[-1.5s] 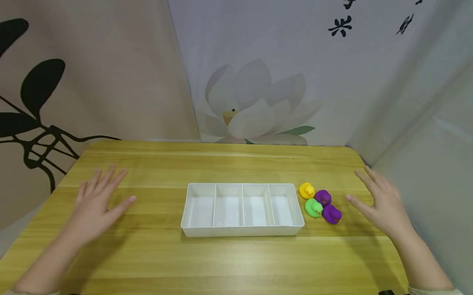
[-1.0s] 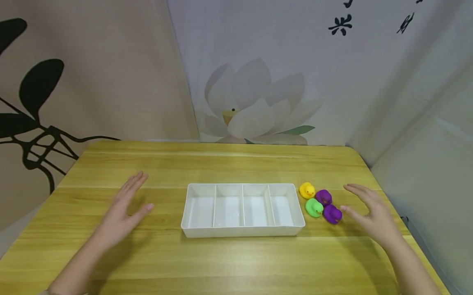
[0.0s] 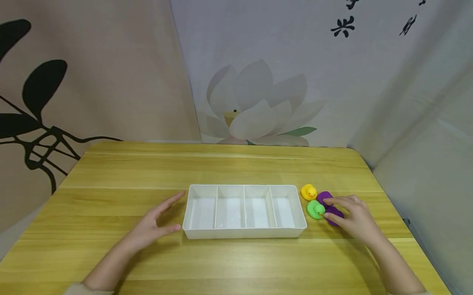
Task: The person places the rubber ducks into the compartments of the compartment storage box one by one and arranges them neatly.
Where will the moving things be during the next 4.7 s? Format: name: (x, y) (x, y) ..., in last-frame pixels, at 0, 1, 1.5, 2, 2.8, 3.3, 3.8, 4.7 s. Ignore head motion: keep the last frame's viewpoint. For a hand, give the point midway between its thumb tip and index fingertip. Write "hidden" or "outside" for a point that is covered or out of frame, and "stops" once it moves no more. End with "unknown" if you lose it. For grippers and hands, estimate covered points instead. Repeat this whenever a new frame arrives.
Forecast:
green rubber duck: (316, 210) (316, 209) (320, 204) (319, 200) (296, 195) (271, 194) (247, 195) (212, 199)
right hand: (320, 208) (314, 209) (319, 205) (319, 201) (296, 196) (270, 195) (243, 195) (207, 198)

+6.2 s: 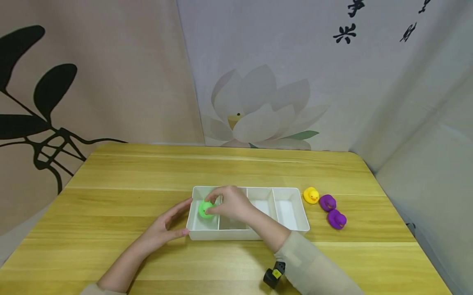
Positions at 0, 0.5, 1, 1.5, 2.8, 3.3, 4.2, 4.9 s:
right hand: (200, 207) (201, 211) (201, 207) (209, 201) (274, 204) (303, 210) (334, 214) (337, 217)

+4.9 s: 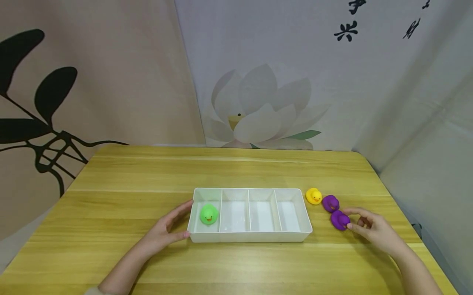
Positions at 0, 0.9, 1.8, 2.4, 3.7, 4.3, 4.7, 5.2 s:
purple rubber duck: (340, 220) (342, 222) (343, 218) (332, 215) (283, 213) (260, 209) (250, 208) (241, 206)
right hand: (340, 218) (341, 219) (342, 218) (333, 216) (282, 215) (257, 209) (246, 207) (237, 206)

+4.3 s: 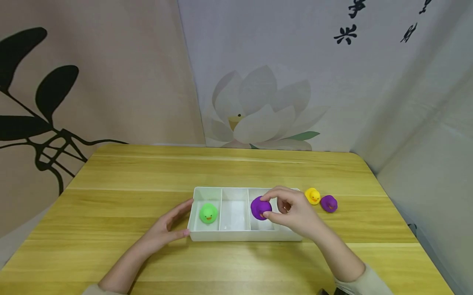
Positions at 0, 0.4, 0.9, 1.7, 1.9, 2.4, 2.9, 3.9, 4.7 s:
purple rubber duck: (261, 208) (250, 206) (241, 205) (236, 209) stops
right hand: (257, 208) (247, 206) (237, 205) (231, 209) (231, 210) (230, 211) (230, 212) (250, 204) (302, 203)

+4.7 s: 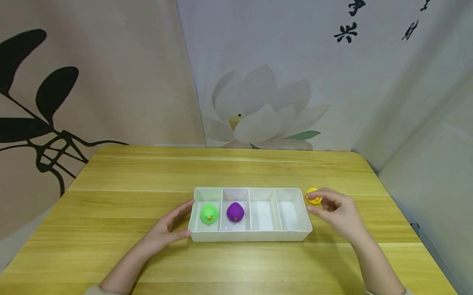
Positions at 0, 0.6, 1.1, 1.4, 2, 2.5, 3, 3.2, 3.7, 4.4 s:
purple rubber duck: (330, 203) (330, 203) (330, 203) (330, 203) (330, 203) (333, 204) (336, 203) (336, 203) (330, 202) (319, 200)
right hand: (303, 203) (328, 204) (332, 204) (331, 202) (328, 201) (330, 202) (335, 204) (335, 203) (329, 201) (317, 199)

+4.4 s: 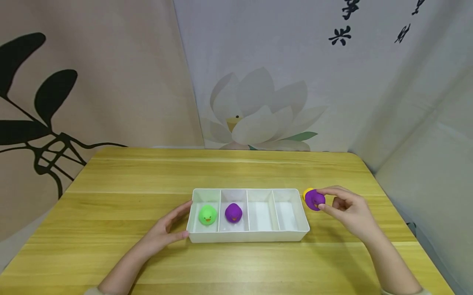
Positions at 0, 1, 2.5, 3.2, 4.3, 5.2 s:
purple rubber duck: (315, 200) (288, 202) (264, 210) (260, 212) stops
right hand: (314, 199) (287, 203) (259, 210) (256, 212) (257, 210) (284, 199)

